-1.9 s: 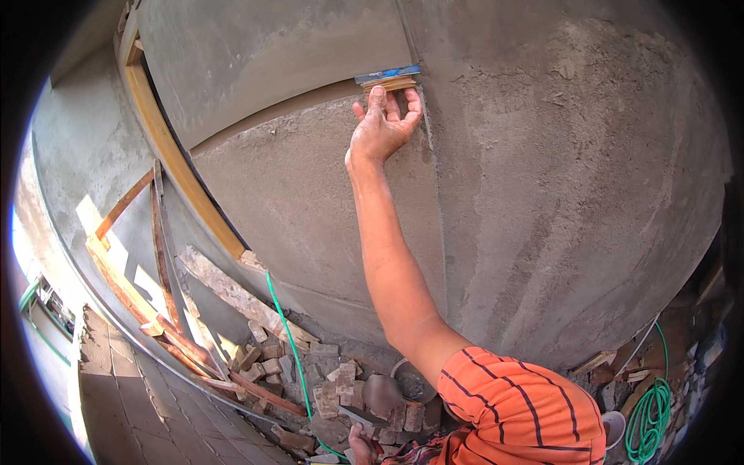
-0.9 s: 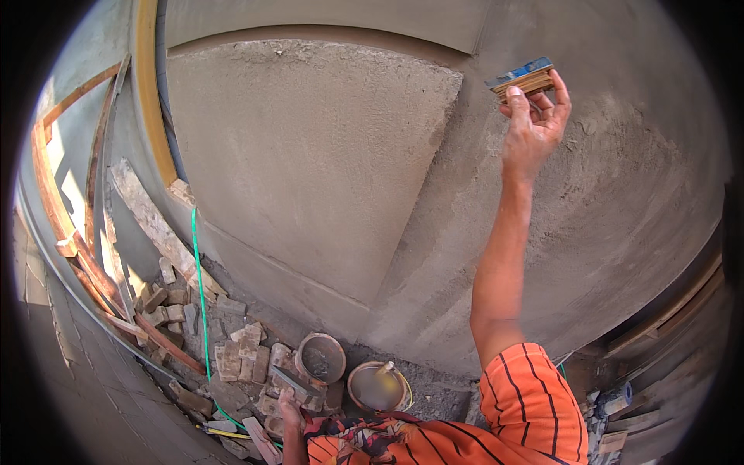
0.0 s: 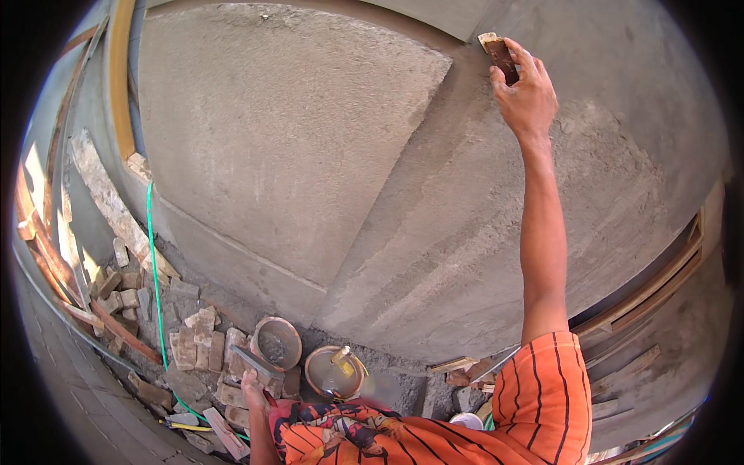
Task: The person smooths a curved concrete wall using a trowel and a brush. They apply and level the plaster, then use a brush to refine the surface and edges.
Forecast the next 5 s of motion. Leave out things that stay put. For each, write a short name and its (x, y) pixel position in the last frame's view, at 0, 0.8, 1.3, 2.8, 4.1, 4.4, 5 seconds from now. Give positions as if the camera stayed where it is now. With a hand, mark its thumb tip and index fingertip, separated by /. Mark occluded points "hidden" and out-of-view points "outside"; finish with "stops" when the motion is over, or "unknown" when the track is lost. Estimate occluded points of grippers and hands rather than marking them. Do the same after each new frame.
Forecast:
small wooden edging tool with blue blade: (499, 56) (320, 293) (339, 340) (301, 353) (303, 318) (308, 314) (298, 348)
rectangular steel trowel with red handle: (256, 363) (265, 365) (294, 346) (283, 452) (272, 424) (262, 386) (286, 458)
left hand: (253, 371)/(253, 375) (259, 364)/(265, 356) (290, 348)/(295, 343) (280, 457)/(284, 454) (272, 432)/(271, 424) (260, 400)/(258, 388) (285, 464)/(286, 460)
right hand: (499, 70)/(509, 42) (326, 311)/(328, 283) (347, 353)/(339, 334) (305, 357)/(299, 354) (309, 320)/(302, 309) (313, 322)/(311, 307) (304, 349)/(298, 347)

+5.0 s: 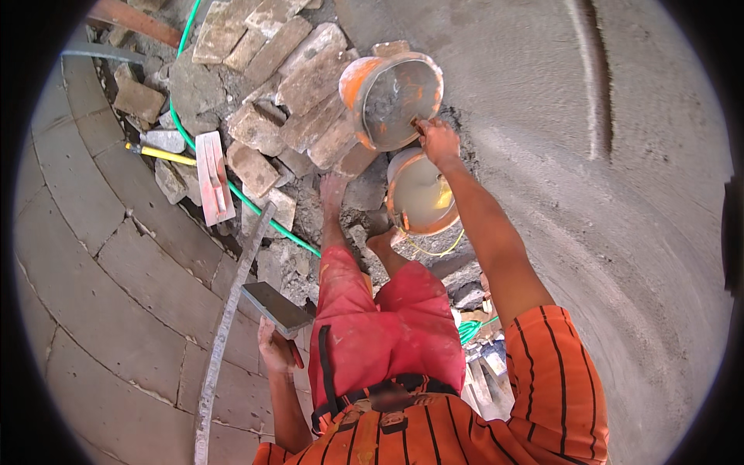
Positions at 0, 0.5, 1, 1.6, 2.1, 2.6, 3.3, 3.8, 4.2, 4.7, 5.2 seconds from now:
small wooden edging tool with blue blade: (418, 126) (435, 94) hidden hidden hidden hidden hidden hidden hidden hidden hidden
rectangular steel trowel with red handle: (277, 308) (279, 310) (348, 286) (431, 218) (408, 177) (427, 194) (388, 179) (406, 171) (406, 175) (403, 177) (407, 172)
left hand: (271, 324)/(274, 306) (272, 325)/(276, 306) (315, 332)/(328, 262) (401, 248)/(426, 190) (378, 189)/(409, 152) (386, 218)/(427, 154) (359, 186)/(390, 154) (381, 185)/(410, 147) (376, 182)/(412, 151) (373, 200)/(406, 151) (382, 192)/(407, 154)
right hand: (426, 135)/(419, 124) (439, 109)/(443, 86) unknown

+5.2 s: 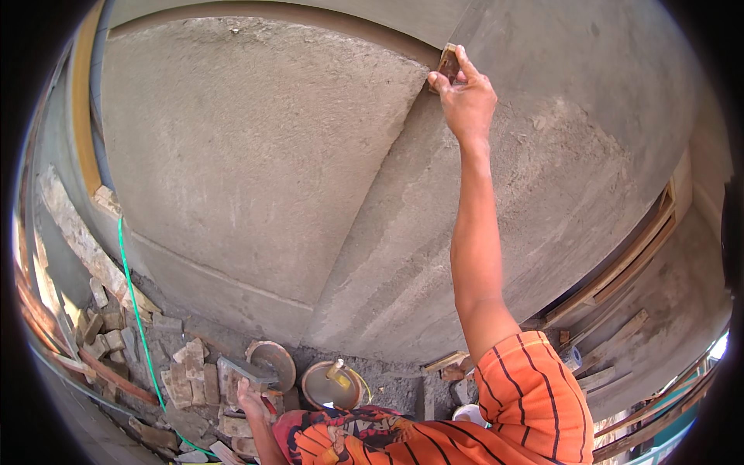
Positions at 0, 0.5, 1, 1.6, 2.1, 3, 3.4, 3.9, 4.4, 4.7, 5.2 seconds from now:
small wooden edging tool with blue blade: (448, 65) (448, 52) (452, 44) (451, 50) (450, 55) (395, 218) (367, 314) (361, 357) (359, 331) (349, 329) (403, 276)
rectangular steel trowel with red handle: (246, 375) (244, 376) (248, 379) (249, 378) (249, 375) (258, 369) (317, 340) (311, 337) (290, 332) (291, 335) (294, 340)
left hand: (243, 380)/(246, 374) (238, 382)/(242, 376) (246, 383)/(250, 377) (243, 383)/(247, 376) (247, 378)/(250, 371) (253, 370)/(259, 362) (306, 351)/(315, 337) (294, 347)/(309, 339) (290, 342)/(288, 335) (295, 344)/(292, 331) (296, 353)/(291, 337)
right hand: (431, 77)/(460, 50) (441, 72)/(465, 34) (446, 67)/(469, 26) (481, 3)/outside (443, 75)/(468, 39) (395, 247)/(410, 199) (373, 320)/(372, 288) (369, 365)/(358, 343) (359, 349)/(369, 319) (350, 344)/(358, 317) (415, 278)/(411, 247)

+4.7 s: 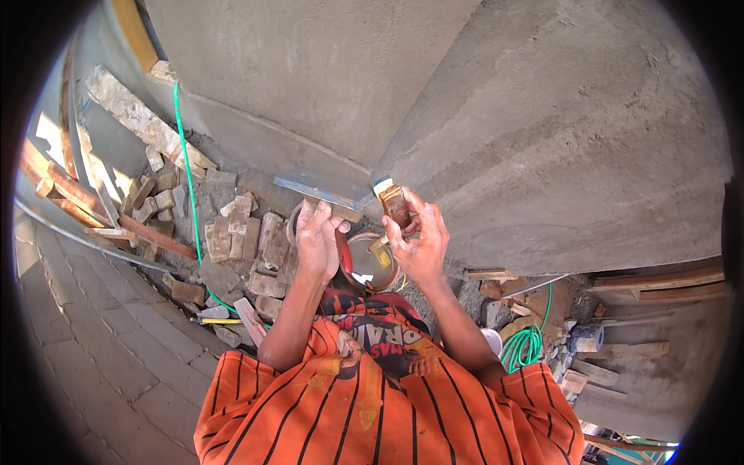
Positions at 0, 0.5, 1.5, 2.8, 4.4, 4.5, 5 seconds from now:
small wooden edging tool with blue blade: (392, 202) (473, 156) hidden hidden hidden hidden hidden
rectangular steel trowel with red handle: (322, 194) (325, 201) (318, 184) (312, 184) (311, 187) (307, 190) (322, 180)
left hand: (323, 205)/(324, 190) (323, 216)/(324, 197) (313, 199)/(317, 184) (307, 196)/(311, 187) (308, 200)/(309, 191) (304, 201)/(305, 196) (318, 190)/(320, 185)
right hand: (388, 221)/(406, 191) (487, 162)/(494, 126) unknown

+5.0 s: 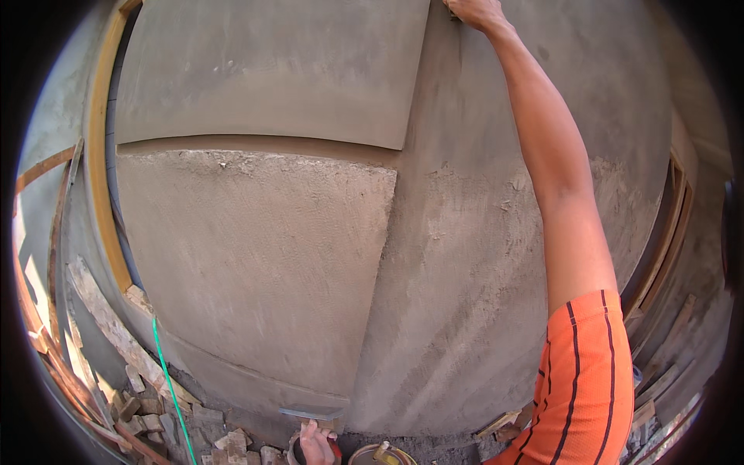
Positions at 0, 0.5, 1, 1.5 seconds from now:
small wooden edging tool with blue blade: (450, 9) (445, 142) (418, 382) hidden
rectangular steel trowel with red handle: (312, 415) (312, 420) (316, 449) (295, 459)
left hand: (312, 423)/(312, 419) (310, 429)/(308, 425) (322, 448)/(326, 446) (297, 464)/outside
right hand: outside (465, 127)/(453, 113) (441, 369)/(435, 366) (352, 460)/(347, 460)

